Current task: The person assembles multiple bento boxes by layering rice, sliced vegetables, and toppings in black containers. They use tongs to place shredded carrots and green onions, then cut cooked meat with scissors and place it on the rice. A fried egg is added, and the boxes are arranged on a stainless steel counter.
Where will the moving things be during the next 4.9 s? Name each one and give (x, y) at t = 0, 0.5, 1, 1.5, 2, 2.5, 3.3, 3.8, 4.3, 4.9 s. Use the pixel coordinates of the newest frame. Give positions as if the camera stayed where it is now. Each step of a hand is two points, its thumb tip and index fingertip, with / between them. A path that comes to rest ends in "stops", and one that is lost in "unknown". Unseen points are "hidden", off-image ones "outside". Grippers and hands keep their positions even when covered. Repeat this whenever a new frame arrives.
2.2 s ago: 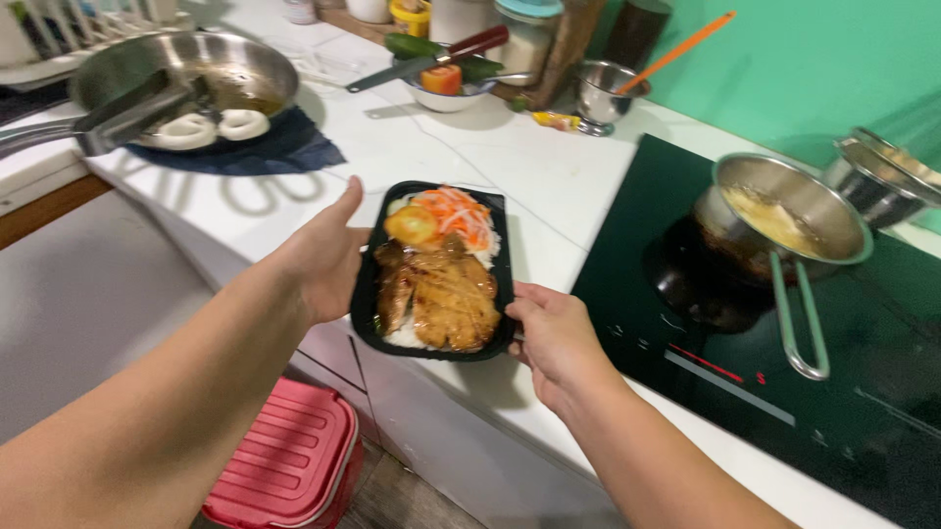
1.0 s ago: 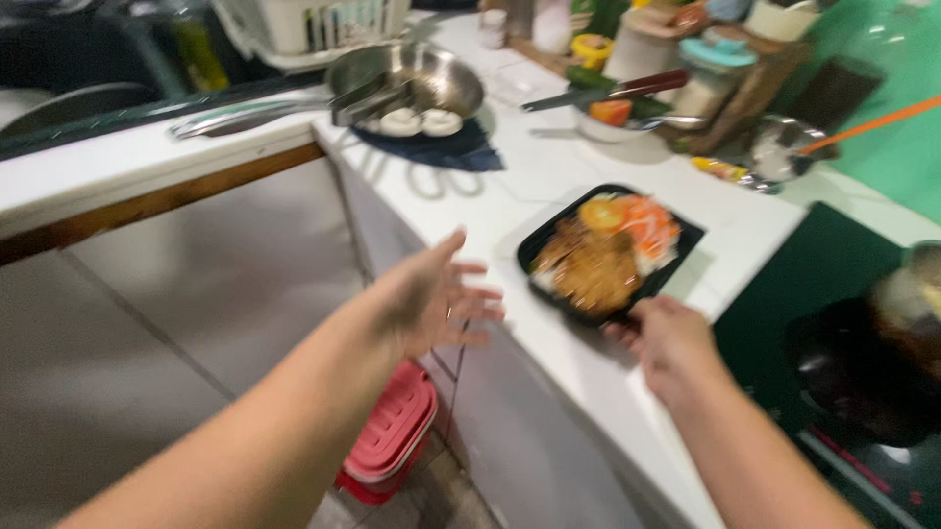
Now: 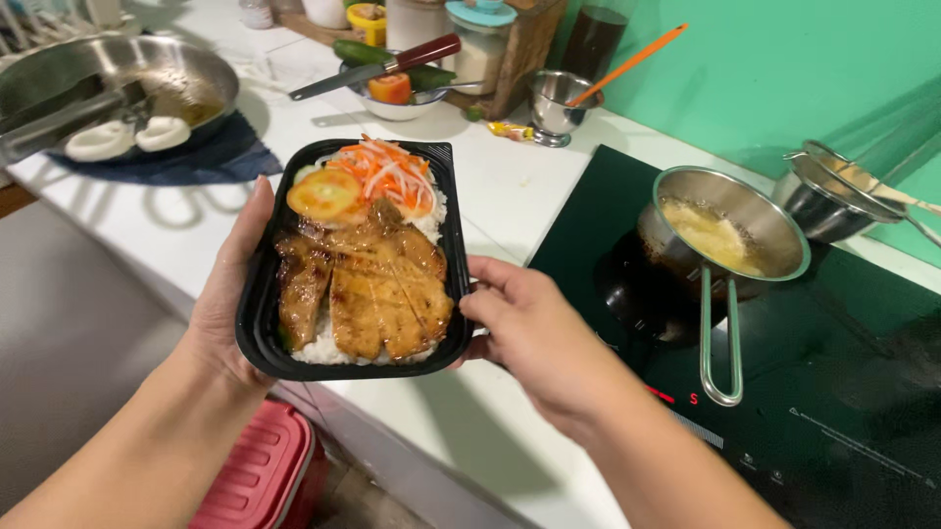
black bento box with rice and glazed pork: (357, 257) (446, 198) (670, 189) (717, 196) (497, 231) hidden hidden hidden hidden hidden
small cream spatula: (878, 187) (878, 187) (878, 187) outside (643, 136) hidden hidden hidden hidden hidden
left hand: (268, 177)/(360, 190) (375, 122)/(436, 132) (641, 91)/(676, 102) (682, 95)/(733, 104) (306, 84)/(457, 66) unknown
right hand: (460, 298)/(428, 276) (880, 166)/(868, 152) (919, 226)/outside outside unknown

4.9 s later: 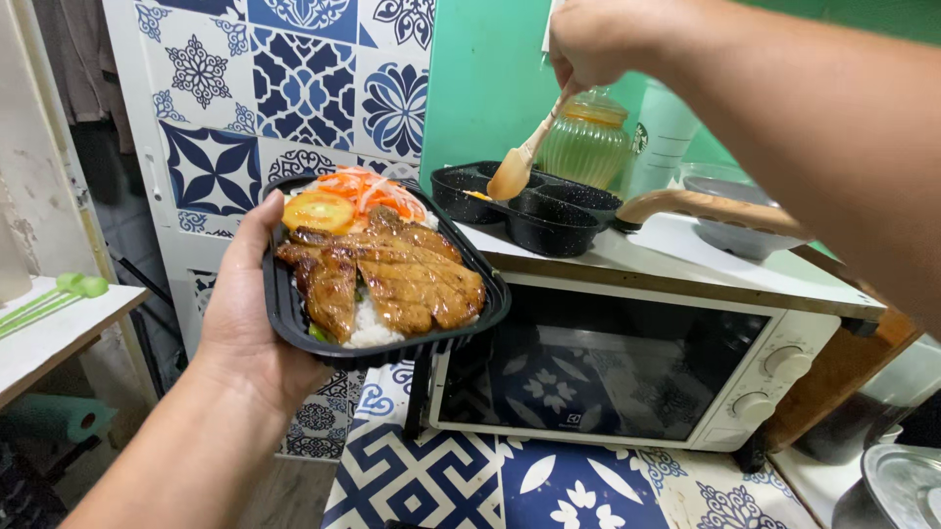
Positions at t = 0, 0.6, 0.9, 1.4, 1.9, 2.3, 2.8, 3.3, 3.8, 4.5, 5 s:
black bento box with rice and glazed pork: (379, 267) (370, 225) (371, 215) (359, 209) (345, 189) (331, 194) (347, 193) (362, 198) (372, 212) (351, 207) (315, 255)
small cream spatula: (537, 140) (547, 153) (546, 172) (527, 194) (518, 195) (516, 194) (513, 196) (524, 184) (445, 195) (533, 139) (531, 187)
fried egg: (478, 195) (478, 195) (471, 199) (464, 202) (465, 195) (465, 193) (462, 189) (473, 172) (367, 177) (330, 184) (298, 231)
left hand: (274, 191)/(349, 189) (275, 150)/(343, 155) (280, 135)/(345, 146) (276, 145)/(335, 153) (263, 130)/(324, 138) (251, 132)/(310, 143) (268, 134)/(325, 148) (287, 126)/(354, 139) (272, 131)/(368, 136) (243, 126)/(346, 136) (201, 193)/(302, 196)
right hand: (547, 130)/(538, 119) (551, 154)/(554, 156) (556, 164)/(563, 168) (578, 179)/(580, 183) (564, 196)/(567, 188) (555, 197)/(558, 192) (554, 203)/(559, 207) (565, 193)/(568, 198) (499, 208)/(505, 208) (581, 164)/(585, 154) (546, 177)/(552, 150)

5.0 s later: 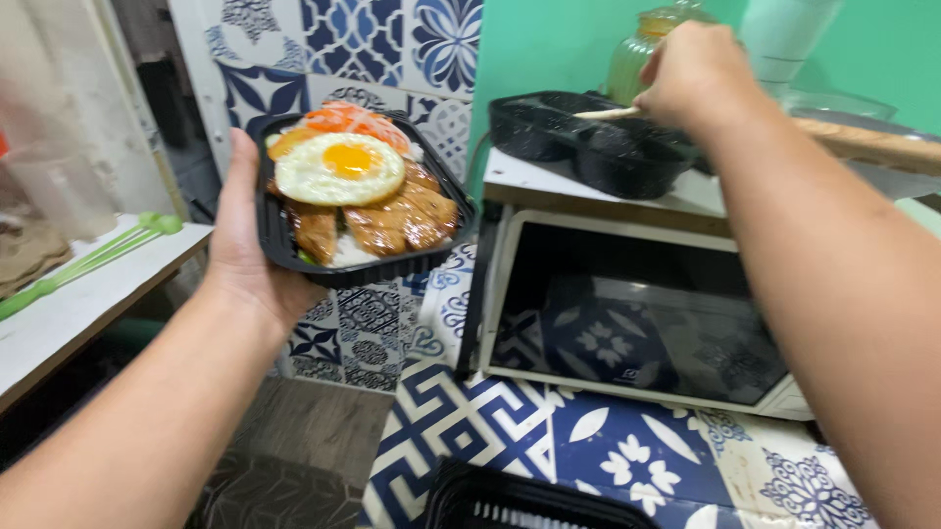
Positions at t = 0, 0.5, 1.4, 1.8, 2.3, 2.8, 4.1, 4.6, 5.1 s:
black bento box with rice and glazed pork: (357, 194) (283, 269) hidden hidden hidden hidden hidden hidden hidden
small cream spatula: (606, 113) (652, 103) hidden hidden hidden hidden hidden hidden hidden
fried egg: (340, 168) (249, 250) hidden hidden hidden hidden hidden hidden hidden
left hand: (231, 121)/(342, 127) (100, 214)/(249, 193) unknown
right hand: (622, 103)/(632, 69) (409, 13)/(441, 27) unknown

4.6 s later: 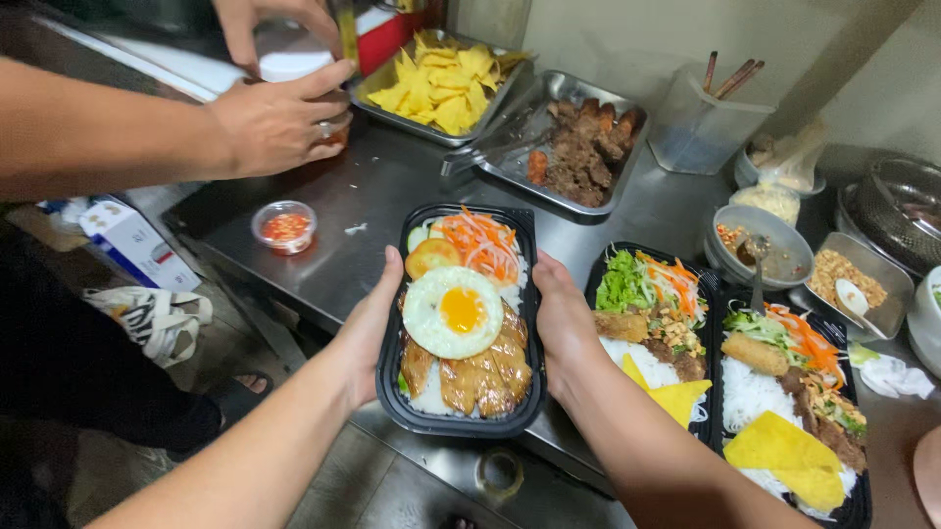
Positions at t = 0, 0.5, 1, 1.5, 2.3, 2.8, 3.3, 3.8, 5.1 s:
black bento box with rice and glazed pork: (465, 317) (487, 299) (509, 313) (530, 327) (531, 311) stops
fried egg: (453, 312) (479, 292) (501, 308) (520, 320) (522, 308) stops
left hand: (394, 244)/(457, 270) (434, 235)/(472, 259) (478, 249)/(507, 271) (499, 264)/(508, 271) (455, 232)/(470, 249) (421, 214)/(441, 239) (424, 210)/(441, 234) (401, 223)/(421, 238) (431, 256)/(437, 262)
right hand: (541, 263)/(522, 245) (571, 281)/(559, 266) (603, 284)/(587, 288) (683, 266)/(661, 247) outside (920, 417)/(884, 432) (905, 413)/(870, 436) (907, 365)/(901, 363) outside

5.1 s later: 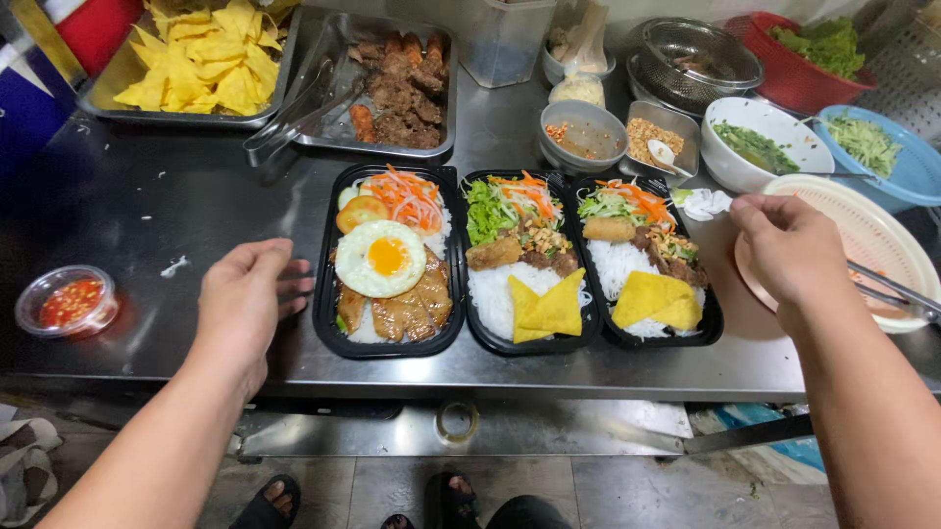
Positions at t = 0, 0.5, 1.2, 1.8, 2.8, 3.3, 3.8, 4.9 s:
left hand: (283, 244)/(294, 248) (294, 214)/(303, 232) (182, 233)/(220, 240) (175, 236)/(210, 229) (465, 164)/(467, 158) (439, 272)/(436, 263) outside unknown
right hand: (738, 210)/(738, 211) (718, 256)/(708, 246) (655, 282)/(638, 262) (643, 291)/(630, 272) (641, 104)/(643, 51) (604, 47)/(603, 35) unknown

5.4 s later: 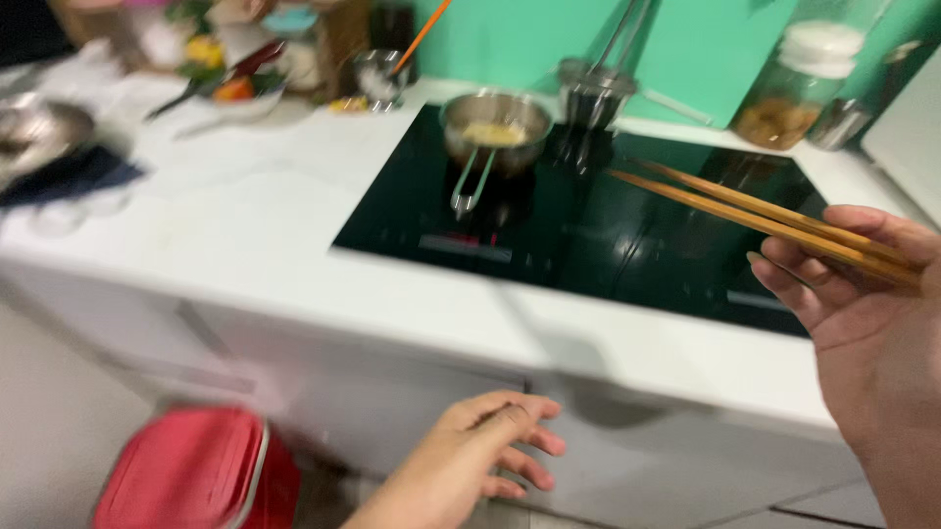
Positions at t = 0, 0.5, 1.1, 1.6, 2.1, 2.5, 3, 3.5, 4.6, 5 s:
pair of wooden chopsticks: (779, 223) (704, 127) (664, 76) (599, 54) (506, 21) outside outside hidden (652, 10) (570, 107)
long metal tongs: (616, 32) (616, 32) (610, 52) (541, 39) (436, 19) outside (214, 162) (238, 179) (204, 144) (229, 125)
left hand: (535, 394)/(560, 414) (682, 219)/(694, 246) (689, 214)/(703, 240) (668, 200)/(681, 227) outside/(494, 37) (263, 63)/(305, 105) (223, 206)/(183, 197) (218, 200)/(206, 209) (229, 180)/(175, 161) (483, 202)/(483, 238)
right hand: (905, 229)/(843, 226) outside (596, 28)/(613, 16) unknown

